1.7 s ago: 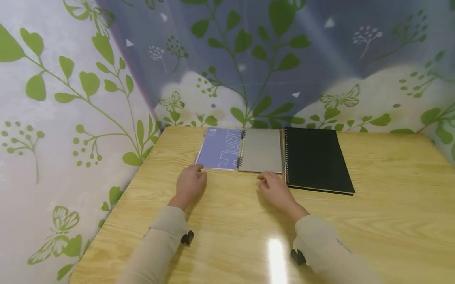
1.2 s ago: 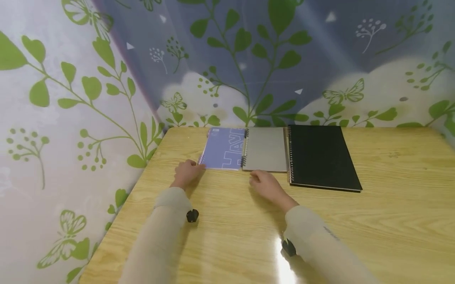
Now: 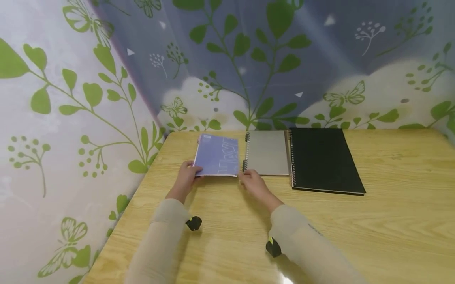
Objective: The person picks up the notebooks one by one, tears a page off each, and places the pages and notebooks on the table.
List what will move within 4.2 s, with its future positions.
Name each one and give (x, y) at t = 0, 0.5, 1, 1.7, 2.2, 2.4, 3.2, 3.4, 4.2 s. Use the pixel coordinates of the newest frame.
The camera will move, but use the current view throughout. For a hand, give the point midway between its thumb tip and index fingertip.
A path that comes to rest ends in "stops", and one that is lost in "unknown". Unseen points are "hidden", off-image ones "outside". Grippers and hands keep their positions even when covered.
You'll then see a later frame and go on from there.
purple spiral notebook: (217, 155) (218, 178) (217, 207) (219, 212) (215, 219) (209, 217) (190, 204) (192, 203) (194, 202)
white lined notebook page: hidden hidden hidden hidden (218, 225) (218, 225) (218, 225) (218, 225) (208, 202)
left hand: (201, 165) (198, 187) (196, 218) (199, 216) (217, 195) (201, 192) (155, 183) (164, 190) (194, 185)
right hand: (241, 170) (238, 172) (240, 194) (242, 204) (222, 183) (222, 186) (230, 187) (232, 184) (226, 180)

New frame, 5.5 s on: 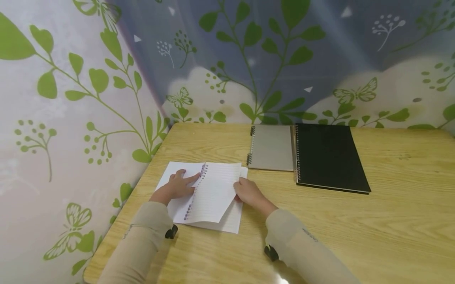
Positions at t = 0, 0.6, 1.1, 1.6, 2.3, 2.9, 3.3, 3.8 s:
white lined notebook page: (215, 192) (217, 199) (217, 200) (218, 199) (221, 199) (226, 204) (234, 202) (243, 199)
right hand: (236, 185) (238, 185) (233, 200) (239, 204) (241, 205) (240, 202) (245, 202) (261, 197)

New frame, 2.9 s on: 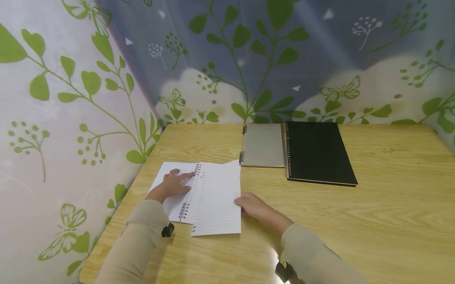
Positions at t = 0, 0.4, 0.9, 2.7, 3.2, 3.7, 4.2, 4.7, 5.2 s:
purple spiral notebook: (189, 195) (190, 195) (191, 194) (192, 194) (192, 191) (196, 190) (214, 193) (216, 188) (213, 189)
white lined notebook page: (218, 199) (225, 196) (234, 194) (379, 153) stops
left hand: (194, 177) (186, 178) (155, 199) (151, 200) (148, 187) (163, 173) (200, 180) (226, 205) (226, 210)
right hand: (233, 199) (237, 198) (253, 193) (399, 166) (395, 172) (347, 145) (238, 170) (231, 181) (231, 192)

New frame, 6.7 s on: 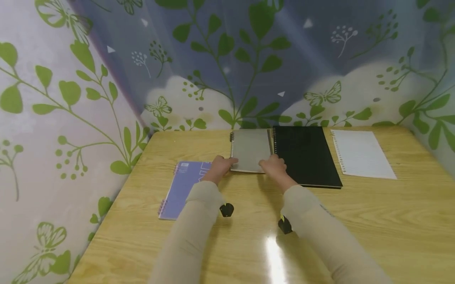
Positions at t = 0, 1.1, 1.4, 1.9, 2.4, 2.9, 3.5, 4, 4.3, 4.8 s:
gray spiral notebook: (251, 150) (246, 191) (247, 198) (248, 200) (244, 204) (237, 202) (234, 200) stops
left hand: (233, 159) (229, 201) (229, 204) (228, 207) (231, 174) (209, 176) (181, 195) (182, 198) (183, 198) (217, 181)
right hand: (266, 159) (265, 194) (264, 200) (266, 199) (240, 176) (237, 176) (260, 173) (259, 173) (257, 176) (260, 171)

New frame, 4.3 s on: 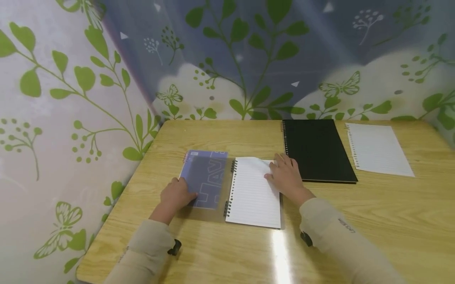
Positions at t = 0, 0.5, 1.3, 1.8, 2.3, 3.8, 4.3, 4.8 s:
gray spiral notebook: (242, 191) (240, 192) (241, 192) (241, 193) (240, 192) hidden (233, 194) (237, 193)
white lined notebook page: (255, 192) (254, 189) (254, 190) (253, 189) (256, 188) (256, 191) (259, 192) (263, 186)
left hand: (192, 187) (225, 172) (232, 169) stops
right hand: (267, 168) (269, 164) (271, 177) (270, 179) (272, 178) (276, 204) (279, 200) (281, 194)

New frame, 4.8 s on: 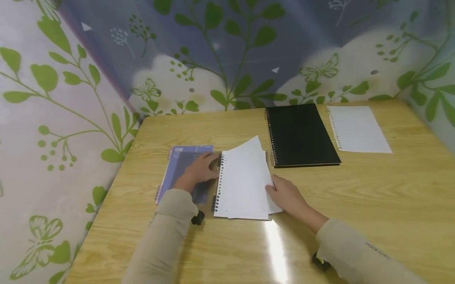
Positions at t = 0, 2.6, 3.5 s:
gray spiral notebook: (225, 186) (230, 184) (239, 185)
white lined notebook page: (249, 178) (426, 176) (426, 176)
left hand: (219, 163) (174, 168) (213, 176)
right hand: (268, 184) (399, 151) (244, 143)

